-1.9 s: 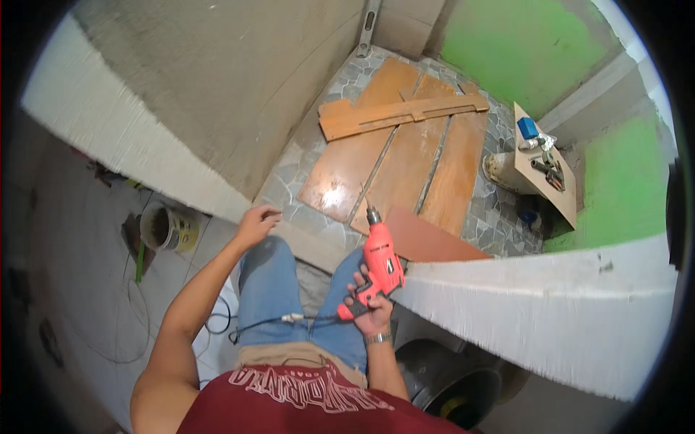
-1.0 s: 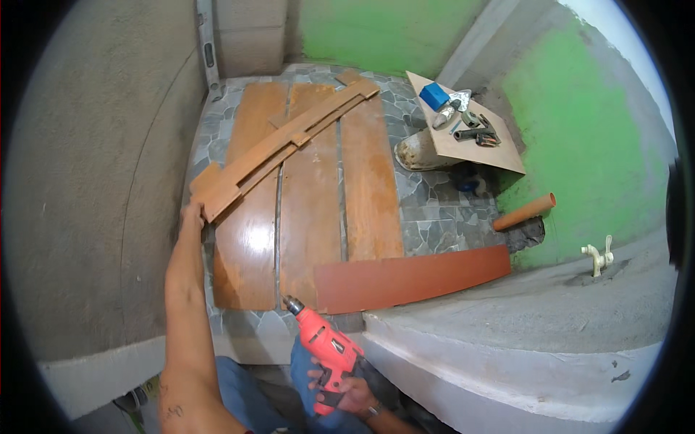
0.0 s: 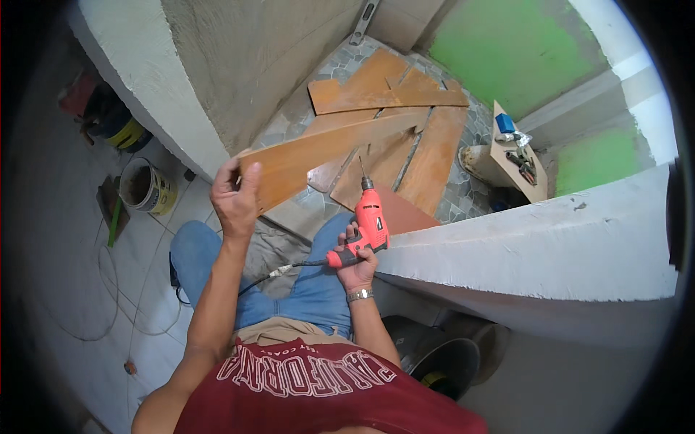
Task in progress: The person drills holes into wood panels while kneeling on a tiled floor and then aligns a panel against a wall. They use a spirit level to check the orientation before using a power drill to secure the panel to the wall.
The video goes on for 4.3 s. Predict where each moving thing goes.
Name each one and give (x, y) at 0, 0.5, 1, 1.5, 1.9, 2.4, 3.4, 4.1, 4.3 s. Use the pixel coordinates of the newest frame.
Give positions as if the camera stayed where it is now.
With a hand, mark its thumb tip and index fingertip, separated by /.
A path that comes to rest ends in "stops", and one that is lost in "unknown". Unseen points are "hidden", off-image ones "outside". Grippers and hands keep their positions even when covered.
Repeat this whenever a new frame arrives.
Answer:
red corded power drill: (371, 222) (373, 221) (366, 217) (366, 222) (366, 226) (358, 226) (345, 240) (299, 201) (291, 199)
long notched wooden plank: (342, 141) (366, 153) (340, 153) (413, 147) (362, 155) (295, 181) (295, 183) (304, 169) (302, 167)
left hand: (256, 167)/(250, 157) (292, 174)/(286, 153) (262, 158)/(262, 151) (426, 209)/(420, 200) (338, 182)/(331, 163) (241, 227)/(236, 220) (259, 225)/(255, 223) (268, 219)/(266, 216) (269, 214)/(267, 212)
right hand: (361, 253)/(356, 225) (360, 248)/(358, 223) (354, 246)/(352, 221) (371, 234)/(351, 218) (355, 250)/(351, 225) (352, 257)/(345, 231) (340, 283)/(339, 259) (316, 224)/(318, 214) (308, 218)/(310, 208)

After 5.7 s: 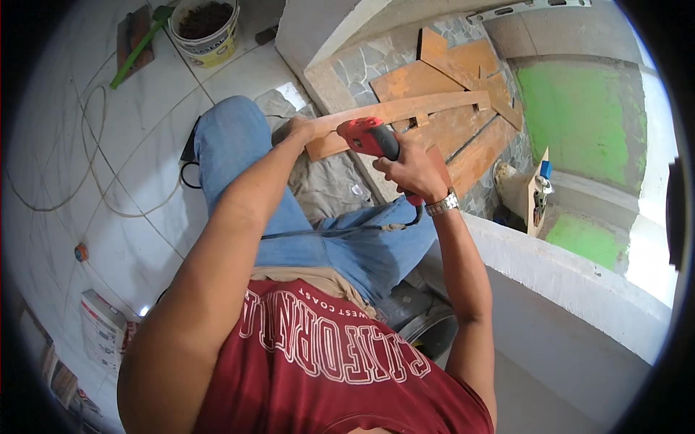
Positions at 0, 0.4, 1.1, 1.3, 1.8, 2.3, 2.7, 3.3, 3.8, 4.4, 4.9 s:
red corded power drill: (371, 138) (374, 138) (377, 138) (377, 138) (376, 141) (387, 130) (385, 136) (385, 136) (384, 132) (383, 120) (398, 130)
left hand: (313, 122)/(312, 122) (318, 138)/(318, 138) (317, 130)/(314, 132) (319, 130)/(314, 133) (320, 134)/(313, 134) (329, 124)/(324, 123) (327, 132)/(324, 131) (327, 128)/(323, 128) (331, 124)/(328, 125) (328, 123)/(325, 127) (334, 125)/(340, 123)
right hand: (384, 165)/(384, 145) (387, 166)/(386, 149) (391, 165)/(390, 151) (390, 163)/(390, 148) (390, 166)/(387, 148) (398, 159)/(396, 145) (398, 162)/(397, 147) (399, 160)/(397, 147) (397, 156)/(396, 145) (391, 142)/(393, 142) (409, 158)/(407, 142)

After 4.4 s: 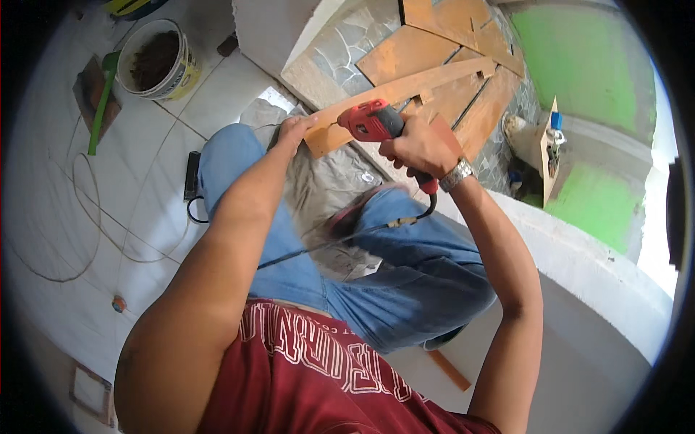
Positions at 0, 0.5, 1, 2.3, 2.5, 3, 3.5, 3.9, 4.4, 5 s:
red corded power drill: (372, 123) (391, 128) (391, 117) (396, 126) (390, 127) (396, 123) (390, 121) (399, 112) stops
left hand: (317, 120)/(315, 123) (324, 120)/(329, 115) (327, 117)/(324, 116) (319, 116)/(325, 117) (317, 110)/(322, 110) (326, 113)/(326, 109) (325, 116)/(321, 115) stops
right hand: (386, 148)/(388, 142) (408, 160)/(403, 137) (410, 144)/(408, 129) (415, 158)/(409, 135) (405, 150)/(401, 123) (411, 152)/(410, 133) (407, 148)/(404, 120) (416, 137)/(414, 133) stops

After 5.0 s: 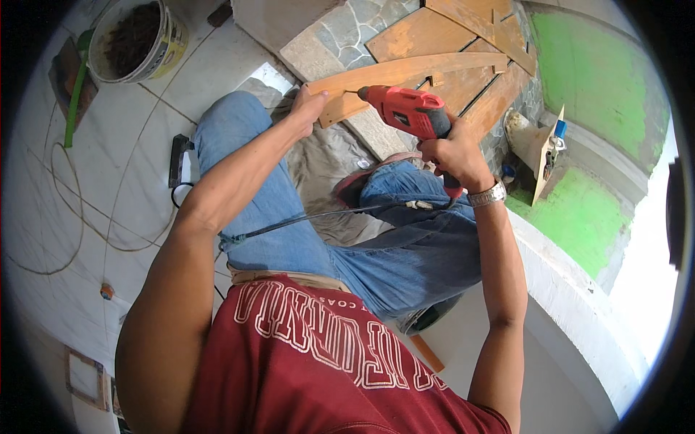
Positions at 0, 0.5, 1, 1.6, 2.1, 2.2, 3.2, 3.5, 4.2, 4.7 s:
red corded power drill: (414, 112) (413, 112) (405, 117) (400, 113) stops
right hand: (429, 143)/(426, 134) (429, 143)/(428, 137) (419, 149)/(418, 131) (416, 146)/(414, 130) (422, 142)/(416, 113) (423, 145)/(417, 117) (420, 144)/(418, 126) (418, 142)/(415, 122) (420, 142)/(417, 124) (419, 144)/(418, 127)

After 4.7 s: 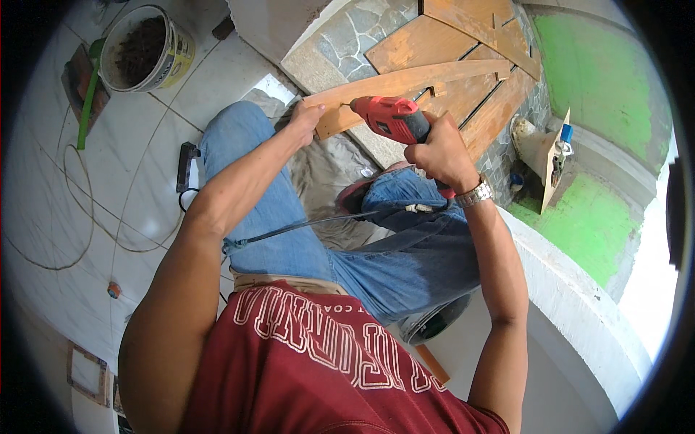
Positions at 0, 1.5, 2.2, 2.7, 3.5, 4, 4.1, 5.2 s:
right hand: (415, 150)/(415, 134) (413, 148)/(413, 131) (408, 150)/(407, 126) (411, 150)/(408, 125) (411, 152)/(410, 127) (412, 149)/(408, 122) stops

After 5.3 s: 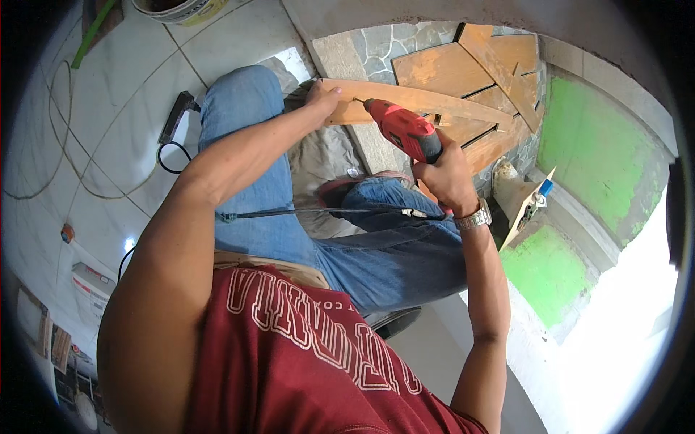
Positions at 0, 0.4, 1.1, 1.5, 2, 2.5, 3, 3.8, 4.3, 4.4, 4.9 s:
red corded power drill: (407, 131) (408, 126) (408, 131) (405, 130) (426, 147) (535, 201) (539, 228) (539, 232) (538, 233) (536, 228) (531, 213)
long notched wooden plank: (424, 102) (424, 100) (424, 101) (424, 100) (437, 107) (415, 101) (440, 108) (445, 117) (399, 84) (304, 53) (180, 51)
left hand: (337, 89)/(324, 86) (339, 89)/(328, 85) (340, 88)/(328, 84) (341, 90)/(330, 83) (348, 92)/(340, 86) (337, 90)/(344, 90) (341, 86)/(350, 84) (349, 105)/(359, 96) (203, 82)/(219, 67) (89, 115)/(104, 92) (30, 149)/(36, 138)
right hand: (421, 162)/(421, 137) (424, 160)/(423, 138) (424, 166)/(424, 144) (422, 166)/(425, 145) (436, 189)/(439, 161) (520, 230)/(516, 204) (530, 241)/(533, 220) (531, 247)/(534, 225) (528, 245)/(530, 226) (526, 241)/(527, 224) (524, 229)/(522, 211)

